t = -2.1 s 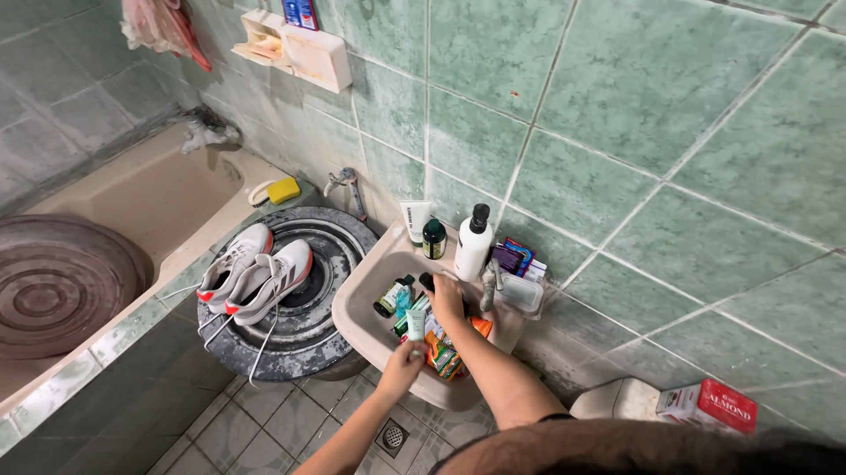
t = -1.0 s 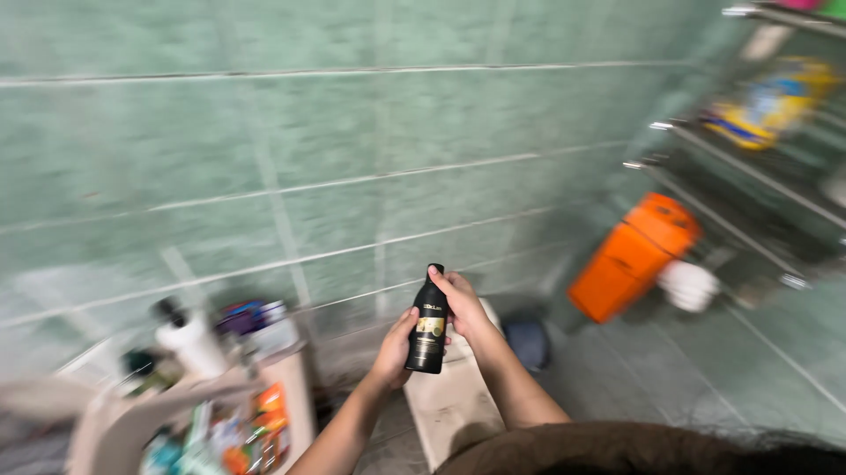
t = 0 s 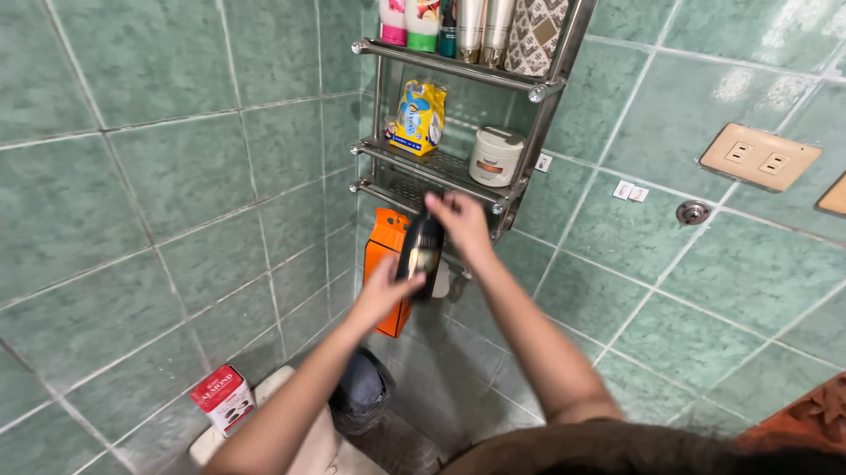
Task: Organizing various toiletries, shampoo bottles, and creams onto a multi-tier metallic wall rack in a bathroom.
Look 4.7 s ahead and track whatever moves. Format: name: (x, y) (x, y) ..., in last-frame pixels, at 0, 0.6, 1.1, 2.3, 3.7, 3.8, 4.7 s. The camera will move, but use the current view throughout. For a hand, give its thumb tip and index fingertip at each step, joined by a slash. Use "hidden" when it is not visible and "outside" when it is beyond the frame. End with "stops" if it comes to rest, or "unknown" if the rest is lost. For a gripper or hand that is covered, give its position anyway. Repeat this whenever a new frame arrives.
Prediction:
black bottle with gold label: (422, 253) (470, 99) (460, 99) (503, 92) stops
left hand: (422, 278)/(413, 260) (448, 139)/(419, 100) (446, 140)/(417, 101) (447, 153)/(423, 124) outside outside outside
right hand: (429, 199)/(440, 216) (435, 86)/(453, 86) (436, 100)/(446, 84) (474, 122)/(474, 103) outside outside outside

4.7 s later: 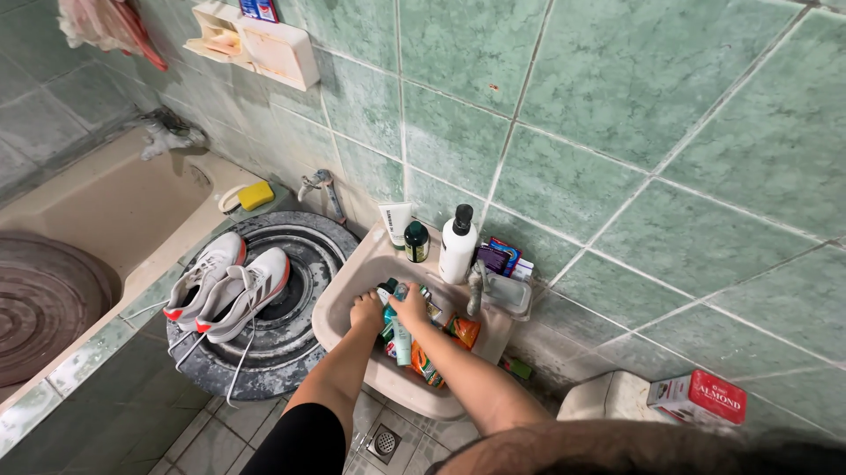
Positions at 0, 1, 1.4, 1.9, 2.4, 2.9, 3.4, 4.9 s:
dark green bottle with pale label: (381, 294) (412, 317) (596, 379) outside outside hidden hidden hidden
clear teal pH bottle: (395, 307) (477, 329) (676, 431) outside outside outside outside outside
left hand: (379, 317)/(369, 287) (410, 327)/(414, 303) (605, 407)/(593, 354) outside outside unknown
right hand: (388, 295)/(407, 282) (498, 283)/(476, 286) (686, 403)/(652, 384) outside outside outside outside outside

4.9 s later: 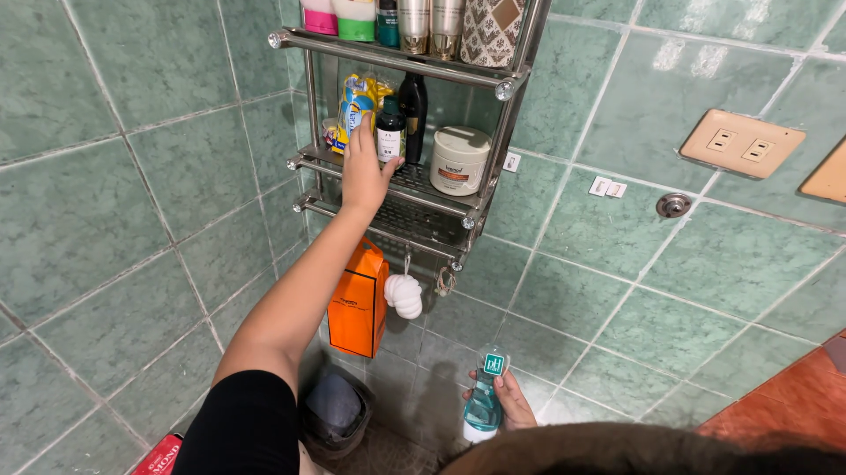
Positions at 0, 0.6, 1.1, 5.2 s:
dark green bottle with pale label: (390, 135) (399, 125) (400, 121) (413, 139)
clear teal pH bottle: (486, 396) (468, 383) (486, 379) (438, 135)
left hand: (400, 161)/(364, 112) (425, 163)/(428, 153) (434, 168)/(436, 149) unknown
right hand: (500, 379)/(484, 362) (481, 368)/(467, 351) (503, 367)/(488, 348) (423, 121)/(423, 84)

